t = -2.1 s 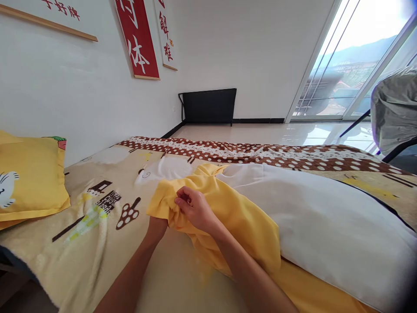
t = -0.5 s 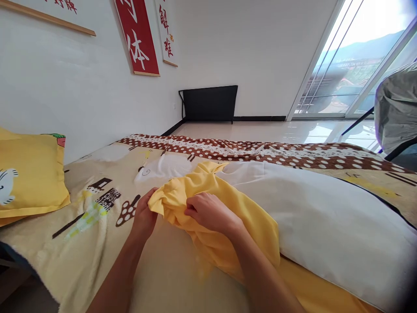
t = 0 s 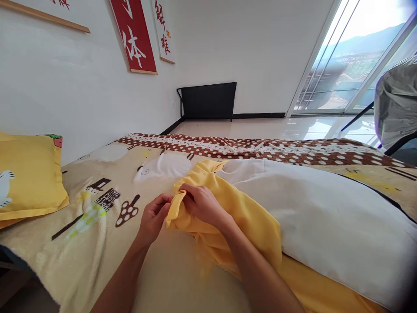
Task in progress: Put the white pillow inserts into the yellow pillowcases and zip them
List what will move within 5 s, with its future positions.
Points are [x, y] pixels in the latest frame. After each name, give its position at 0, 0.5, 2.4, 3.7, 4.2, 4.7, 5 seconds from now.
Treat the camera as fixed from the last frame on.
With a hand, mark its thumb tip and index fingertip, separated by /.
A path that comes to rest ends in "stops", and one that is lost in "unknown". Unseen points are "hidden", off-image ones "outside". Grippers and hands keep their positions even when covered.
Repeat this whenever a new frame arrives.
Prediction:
yellow pillowcase: [235, 213] [232, 212] [203, 221] [195, 202] [188, 201] [187, 223] [196, 212]
white pillow insert: [329, 222] [329, 222] [329, 222] [329, 222] [308, 223] [306, 232] [293, 213]
left hand: [166, 203]/[173, 205] [176, 203]/[173, 201] [155, 193]/[150, 186] [149, 187]/[151, 184] [150, 188]/[151, 183] [152, 189]/[153, 186] [148, 189]/[144, 186]
right hand: [183, 195]/[179, 198] [181, 195]/[177, 197] [232, 255]/[234, 246] [226, 233]/[229, 225] [239, 228]/[231, 227] [229, 287]/[234, 279] [234, 259]/[247, 255]

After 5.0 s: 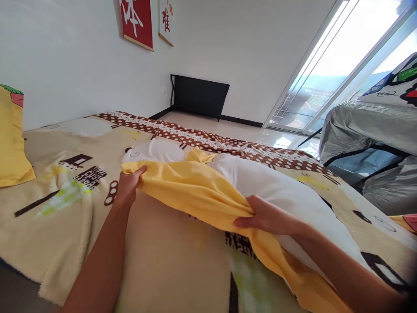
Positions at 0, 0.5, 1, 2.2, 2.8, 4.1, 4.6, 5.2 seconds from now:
yellow pillowcase: [199, 193] [195, 216] [188, 208] [171, 191] [189, 251] [271, 159] [194, 204] [196, 212]
white pillow insert: [280, 193] [280, 193] [280, 193] [264, 214] [305, 243] outside [296, 230] [307, 221]
left hand: [147, 169]/[143, 166] [144, 191]/[139, 190] [155, 191]/[148, 197] [134, 182]/[131, 174] [214, 177]/[210, 184] [218, 154]/[197, 150] [193, 149]/[187, 149] [180, 162]/[176, 163]
right hand: [232, 228]/[242, 226] [205, 172]/[207, 169] [195, 159]/[191, 154] [213, 125]/[206, 128] [295, 173]/[269, 89] unknown

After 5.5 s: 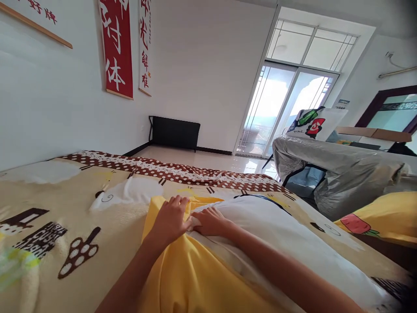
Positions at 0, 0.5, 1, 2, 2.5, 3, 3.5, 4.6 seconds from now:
yellow pillowcase: [182, 274] [183, 282] [168, 242] [188, 247] [186, 239] [184, 251] [183, 250] [202, 260]
white pillow insert: [277, 239] [273, 237] [273, 235] [275, 257] [272, 257] [281, 250] stops
left hand: [185, 215]/[186, 202] [189, 206]/[189, 211] [210, 225]/[211, 232] [171, 188]/[162, 179] [175, 192]/[171, 196] [175, 203]/[178, 198] [167, 191]/[167, 189] [199, 231]/[202, 218]
right hand: [195, 228]/[195, 220] [195, 240]/[192, 240] [208, 245]/[206, 240] [204, 207]/[205, 206] [218, 183]/[224, 187] [199, 192]/[188, 176] [203, 215]/[195, 207] [222, 204]/[220, 192]

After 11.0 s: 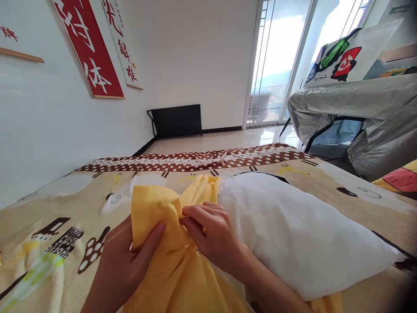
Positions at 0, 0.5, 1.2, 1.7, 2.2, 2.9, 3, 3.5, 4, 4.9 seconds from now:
left hand: [163, 229]/[157, 232] [168, 222]/[161, 231] [175, 228]/[169, 229] [173, 221]/[164, 218] [166, 213]/[156, 215] [155, 217]/[174, 221] [154, 217]/[171, 224] [171, 227]/[171, 225] [156, 241]/[160, 235] [164, 223]/[161, 226]
right hand: [182, 216]/[182, 222] [181, 216]/[182, 226] [180, 217]/[181, 226] [190, 205]/[189, 210] [203, 200]/[203, 212] [181, 221]/[183, 225] [183, 223]/[184, 226] [184, 227]/[184, 227] [183, 229]/[182, 227] [179, 232]/[178, 237]

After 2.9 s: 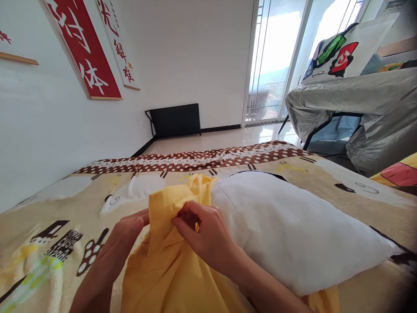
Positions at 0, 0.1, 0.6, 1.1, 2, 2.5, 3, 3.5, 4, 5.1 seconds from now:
yellow pillowcase: [171, 265] [171, 265] [169, 266] [170, 266] [165, 271] [169, 266] [175, 271] [176, 271] [172, 272] [159, 260]
left hand: [150, 218]/[169, 222] [149, 218]/[166, 225] [167, 227]/[168, 226] [152, 242]/[156, 236] [160, 224]/[157, 227] [160, 217]/[160, 226] [164, 220]/[166, 231] [162, 228]/[166, 232] [163, 219]/[161, 224] [143, 211]/[139, 225]
right hand: [177, 222]/[179, 225] [179, 223]/[180, 226] [180, 228]/[179, 227] [178, 229]/[178, 227] [174, 232]/[173, 238] [176, 227]/[175, 234] [176, 227]/[177, 227] [177, 229]/[179, 228] [174, 233]/[176, 231] [202, 195]/[193, 177]

